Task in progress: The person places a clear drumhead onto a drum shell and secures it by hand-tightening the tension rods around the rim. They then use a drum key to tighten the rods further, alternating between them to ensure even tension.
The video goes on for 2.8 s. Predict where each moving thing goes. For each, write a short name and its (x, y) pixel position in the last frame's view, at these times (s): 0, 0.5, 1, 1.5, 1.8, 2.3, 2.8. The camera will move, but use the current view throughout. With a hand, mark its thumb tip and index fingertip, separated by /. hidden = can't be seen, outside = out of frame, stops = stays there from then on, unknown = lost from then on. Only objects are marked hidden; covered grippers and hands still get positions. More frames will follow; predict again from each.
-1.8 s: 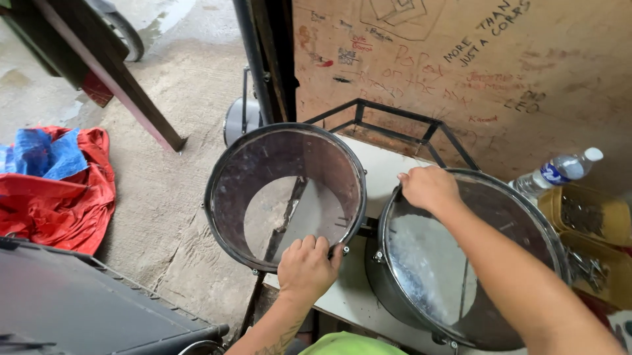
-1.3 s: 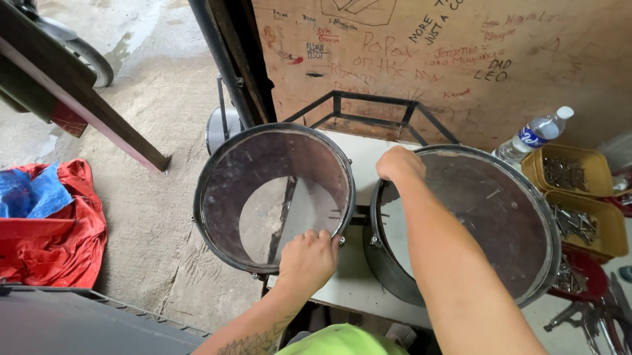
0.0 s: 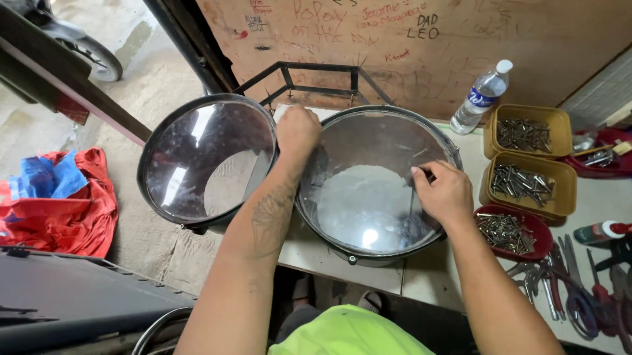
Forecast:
left hand: (307, 113)/(303, 118) (287, 180)/(287, 174) (284, 195)/(284, 189) (281, 193)/(267, 195) (276, 189)/(276, 196) (276, 186)/(286, 193) (265, 187)/(266, 201)

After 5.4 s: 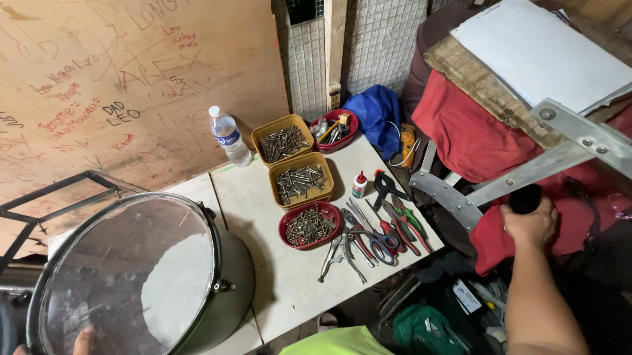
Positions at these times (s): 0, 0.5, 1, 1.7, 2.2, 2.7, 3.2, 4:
metal drum key: hidden hidden hidden (90, 326) (75, 337) (77, 339) (62, 346) (71, 321)
smartphone: (524, 198) (523, 204) (514, 211) stops
right hand: (503, 206)/(541, 199) (503, 210)/(555, 207) (187, 351)/(185, 333) (192, 298)/(185, 274) (197, 294)/(189, 276) (193, 295)/(189, 277) (181, 299)/(180, 281) (178, 302)/(178, 282)

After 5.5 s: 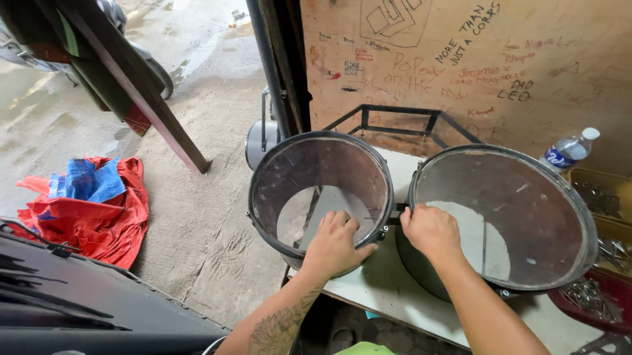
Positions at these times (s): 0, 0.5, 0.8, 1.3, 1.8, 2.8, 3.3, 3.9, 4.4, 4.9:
metal drum key: hidden hidden hidden (417, 231) (420, 228) (418, 231) (437, 210) (508, 291) stops
left hand: (372, 250)/(354, 233) (369, 246)/(351, 232) (371, 245)/(351, 234) (374, 244)/(354, 233) (373, 244)/(356, 234) (373, 244)/(358, 231) (370, 245)/(357, 233) (367, 245)/(356, 231) (362, 236)/(356, 227) (306, 204)/(322, 189)
right hand: (406, 211)/(421, 221) (420, 207)/(430, 207) (418, 223)/(424, 215) (420, 238)/(423, 213) (422, 230)/(433, 227) (422, 226)/(438, 234) (433, 214)/(437, 208) (518, 296)/(515, 293) (521, 292)/(512, 288) (529, 301)/(510, 287)

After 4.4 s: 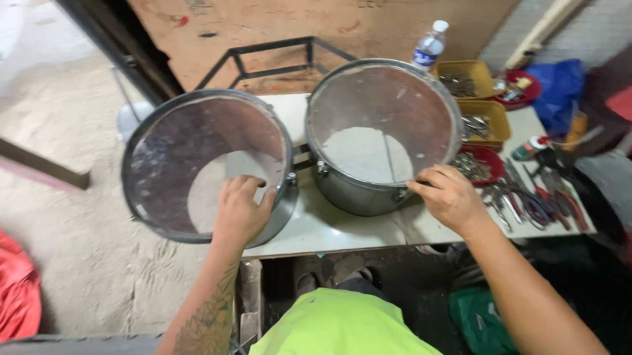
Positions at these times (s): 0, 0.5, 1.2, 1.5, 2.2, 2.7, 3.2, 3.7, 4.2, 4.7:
metal drum key: (409, 185) (408, 187) (413, 189) (410, 189) (410, 190) (404, 192) (409, 198) (403, 198) (403, 191) (399, 187)
left hand: (272, 191)/(263, 184) (200, 180)/(214, 158) (219, 180)/(216, 163) (222, 181)/(215, 166) (223, 180)/(213, 165) (227, 180)/(217, 163) (227, 181)/(218, 165) stops
right hand: (418, 187)/(411, 186) (426, 191)/(409, 186) (413, 192)/(438, 187) (408, 191)/(426, 184) (410, 192)/(427, 190) (404, 191)/(418, 206) (413, 212)/(413, 187) (400, 213)/(402, 184) (383, 195)/(403, 191) (387, 185)/(403, 190)

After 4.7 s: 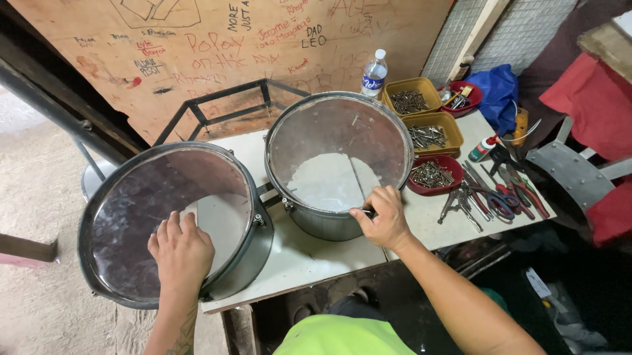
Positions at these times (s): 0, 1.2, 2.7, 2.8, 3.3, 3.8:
left hand: (197, 232)/(190, 219) (198, 233)/(189, 217) (201, 232)/(194, 219) (208, 231)/(204, 221) (248, 261)/(222, 250) (245, 257)/(223, 253)
right hand: (352, 211)/(369, 212) (351, 202)/(364, 204) (366, 211)/(358, 193) (370, 218)/(359, 203) (373, 220)/(366, 208) (375, 215)/(371, 204)

